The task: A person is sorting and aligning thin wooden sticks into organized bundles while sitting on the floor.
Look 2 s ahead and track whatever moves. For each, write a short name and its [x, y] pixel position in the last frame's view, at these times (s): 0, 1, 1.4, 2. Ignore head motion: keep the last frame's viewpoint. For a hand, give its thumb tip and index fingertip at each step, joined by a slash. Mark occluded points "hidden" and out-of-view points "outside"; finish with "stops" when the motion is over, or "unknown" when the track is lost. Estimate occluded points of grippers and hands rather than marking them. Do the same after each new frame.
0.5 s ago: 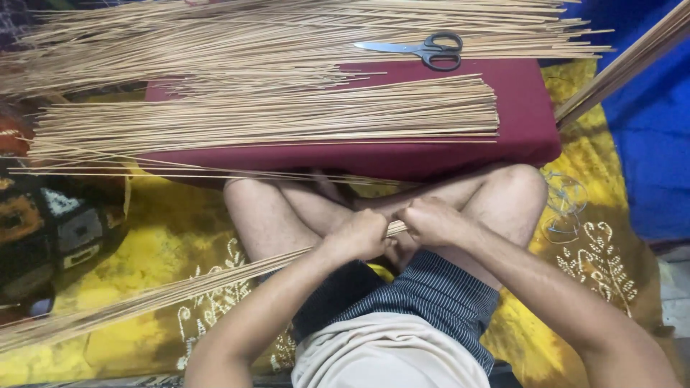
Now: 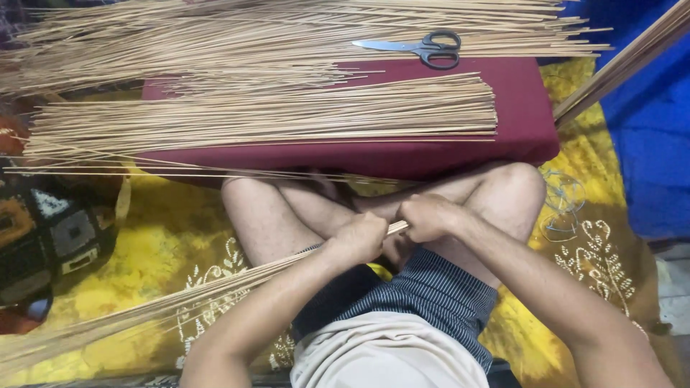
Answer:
bundle of thin wooden sticks: [216, 288] [214, 293] [207, 305] [232, 278]
left hand: [379, 241]/[374, 243] [386, 253]/[376, 253] [388, 249]/[391, 252] [384, 250]/[388, 250]
right hand: [408, 237]/[413, 230] [401, 230]/[399, 227] [405, 231]/[389, 207] [422, 167]/[383, 190]

